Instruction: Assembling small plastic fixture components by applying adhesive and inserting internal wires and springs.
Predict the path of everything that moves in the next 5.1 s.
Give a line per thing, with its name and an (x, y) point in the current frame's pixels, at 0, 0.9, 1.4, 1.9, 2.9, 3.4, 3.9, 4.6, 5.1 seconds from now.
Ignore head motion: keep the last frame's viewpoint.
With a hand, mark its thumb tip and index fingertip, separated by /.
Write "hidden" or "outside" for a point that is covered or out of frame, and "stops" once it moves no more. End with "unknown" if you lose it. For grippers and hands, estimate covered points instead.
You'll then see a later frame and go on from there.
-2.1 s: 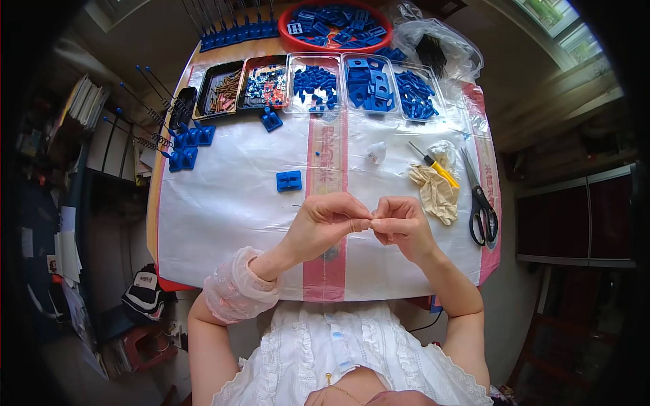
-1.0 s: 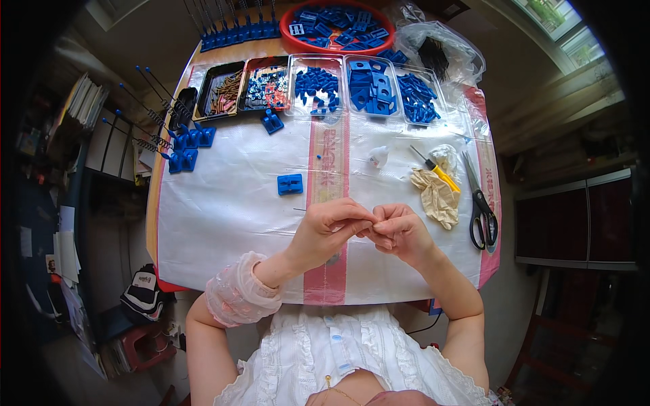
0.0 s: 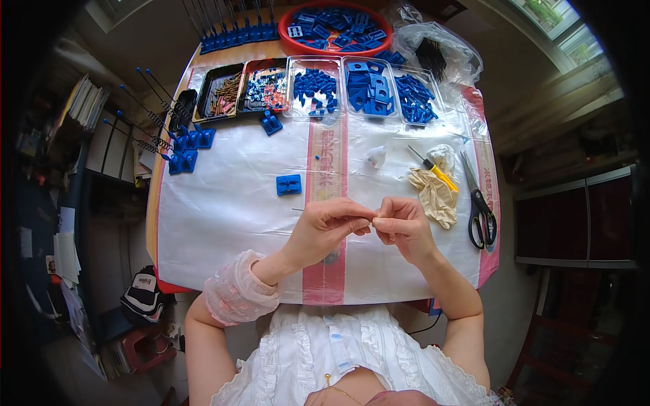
right hand: (375, 221)/(385, 226) (368, 228)/(375, 231) (379, 201)/(378, 218) (368, 220)/(368, 238) (373, 213)/(381, 245) (377, 221)/(388, 247) stops

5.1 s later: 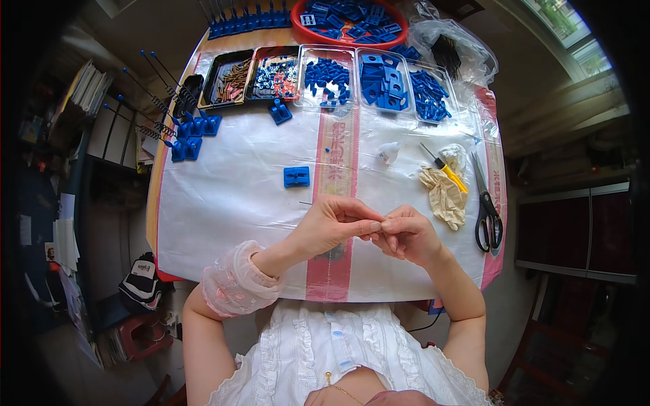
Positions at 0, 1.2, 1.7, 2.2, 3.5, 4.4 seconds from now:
left hand: (374, 226)/(381, 220) (370, 216)/(382, 211) (364, 207)/(375, 200) (361, 205)/(371, 196) (363, 211)/(371, 204) (364, 212)/(375, 206)
right hand: (385, 221)/(394, 246) (385, 214)/(381, 234) (399, 200)/(402, 226) (396, 199)/(400, 225) stops

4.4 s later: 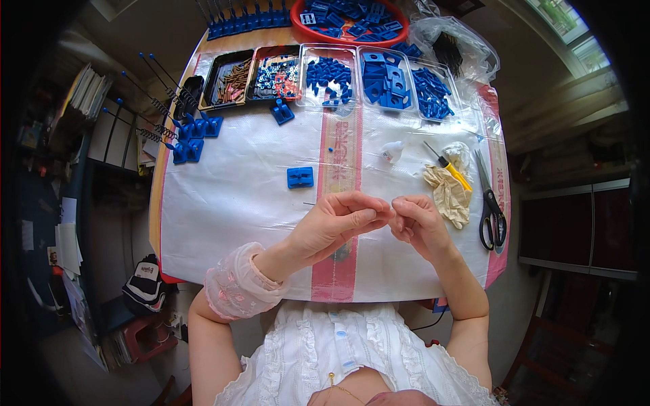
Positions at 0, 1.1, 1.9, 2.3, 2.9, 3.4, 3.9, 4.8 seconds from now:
white glue bottle with long nozzle: (393, 151) (393, 151) (413, 149) (434, 150) (424, 161) (414, 165) (404, 172) (395, 188)
left hand: (369, 213)/(380, 206) (359, 279)/(372, 276) (299, 180)/(303, 165) (302, 176)/(309, 170) (302, 183)/(305, 164) stops
right hand: (397, 199)/(401, 224) (396, 175)/(411, 152) (403, 153)/(411, 145) (430, 156)/(430, 148) (431, 165)/(423, 155) (422, 167)/(417, 158) (409, 175)/(409, 168) (398, 195)/(403, 187)

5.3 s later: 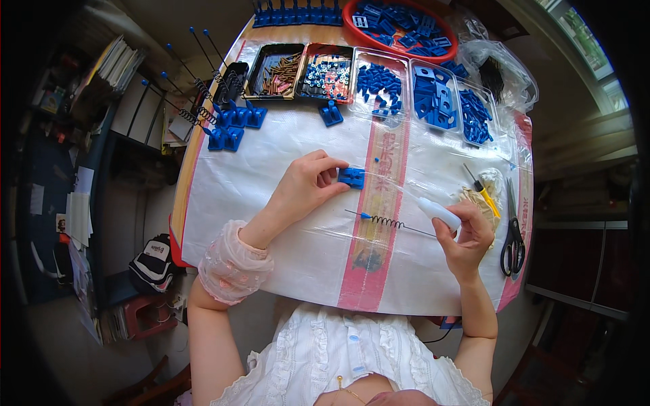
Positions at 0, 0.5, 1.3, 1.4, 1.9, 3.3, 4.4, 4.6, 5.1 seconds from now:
white glue bottle with long nozzle: (439, 214) (436, 220) (430, 222) (430, 222) (428, 223) (455, 189) (454, 196) (465, 197) (469, 198)
right hand: (434, 220)/(445, 213) (430, 225)/(445, 219) (424, 227)/(438, 219) (423, 227)/(437, 219) (421, 227)/(436, 219) (459, 184)/(459, 190) (450, 203)/(462, 191) (463, 204)/(471, 193) (471, 206)/(476, 193)

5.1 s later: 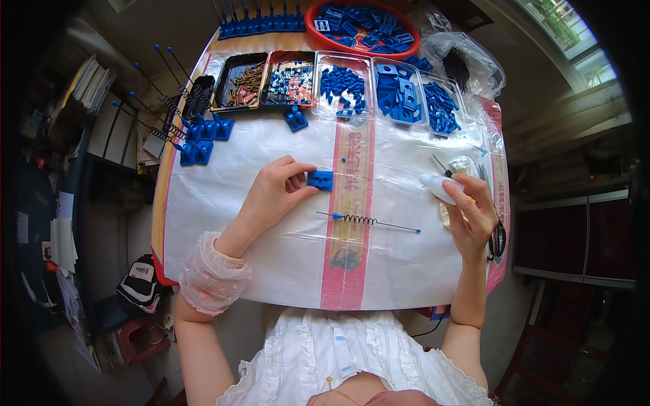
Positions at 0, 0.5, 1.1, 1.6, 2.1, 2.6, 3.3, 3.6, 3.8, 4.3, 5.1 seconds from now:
white glue bottle with long nozzle: (440, 188) (441, 188) (436, 175) (418, 187) (385, 198) (340, 199) (353, 218) (351, 216) stops
black-handled scissors: (496, 225) (496, 225) (496, 225) (496, 225) (496, 225) (489, 212) (514, 210) (470, 181) (442, 177) (432, 187) (431, 188)
left hand: (313, 191)/(316, 172) (313, 191)/(316, 171) (312, 187)/(314, 168) (363, 189)/(371, 177) (386, 173)/(400, 177) (342, 169)/(362, 182) (360, 192)/(378, 207) (359, 189)/(377, 204) (358, 190)/(377, 203) (355, 194)/(374, 205) (355, 197)/(371, 210)
right hand: (443, 195)/(445, 182) (443, 195)/(446, 181) (442, 178)/(441, 172) (433, 183)/(410, 191) (406, 219)/(402, 201) (488, 233)/(500, 222) (512, 231)/(521, 229) (459, 196)/(476, 198) (437, 194)/(456, 195) (437, 202)/(448, 199) (445, 209)/(451, 203)

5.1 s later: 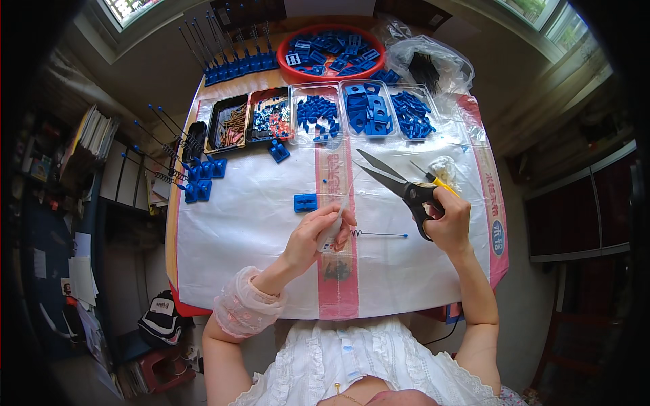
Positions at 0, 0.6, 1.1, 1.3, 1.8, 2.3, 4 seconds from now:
right hand: (430, 210)/(433, 204) (430, 212)/(432, 205) (420, 208)/(429, 200) (419, 208)/(429, 201) (419, 209)/(428, 203) (419, 211)/(428, 204) (417, 215)/(429, 211)

